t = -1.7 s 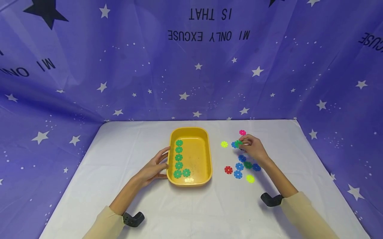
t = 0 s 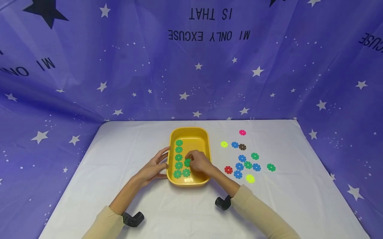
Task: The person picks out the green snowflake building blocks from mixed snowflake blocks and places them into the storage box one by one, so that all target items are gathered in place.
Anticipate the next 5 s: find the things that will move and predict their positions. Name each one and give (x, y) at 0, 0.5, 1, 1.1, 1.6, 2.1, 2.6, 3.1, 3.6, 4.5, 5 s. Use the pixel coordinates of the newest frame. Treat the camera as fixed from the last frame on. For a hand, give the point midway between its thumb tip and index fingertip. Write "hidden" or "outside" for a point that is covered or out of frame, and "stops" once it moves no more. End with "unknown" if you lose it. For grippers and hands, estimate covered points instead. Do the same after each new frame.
green snowflake block: (255, 156) (255, 156) (255, 156) (255, 156) (255, 156) (255, 156) (255, 156) (252, 153) (223, 148) (186, 151) (188, 155)
right hand: (189, 162) (188, 162) (212, 142) (227, 139) (257, 150) (257, 156) (257, 156) (254, 151) (223, 148) (188, 151) (188, 153)

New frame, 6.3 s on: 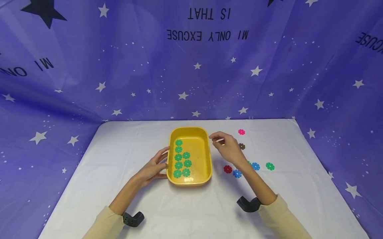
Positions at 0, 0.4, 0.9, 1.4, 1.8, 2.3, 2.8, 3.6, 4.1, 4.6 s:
green snowflake block: (270, 166) (270, 166) (270, 166) (270, 166) (270, 166) (253, 157) (211, 144) (185, 146) stops
right hand: (211, 140) (247, 144) (270, 161) (271, 167) (271, 166) (253, 155) (212, 142) (186, 145) stops

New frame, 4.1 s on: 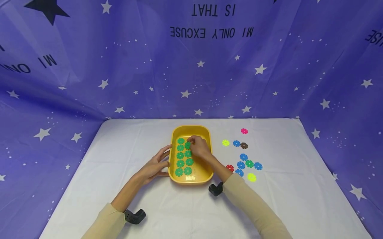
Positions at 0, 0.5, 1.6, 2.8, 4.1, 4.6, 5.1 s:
green snowflake block: (250, 163) (250, 163) (250, 163) (249, 163) (216, 145) (197, 138) (189, 139)
right hand: (188, 144) (189, 144) (238, 151) (249, 164) (216, 143) (196, 136) (189, 138)

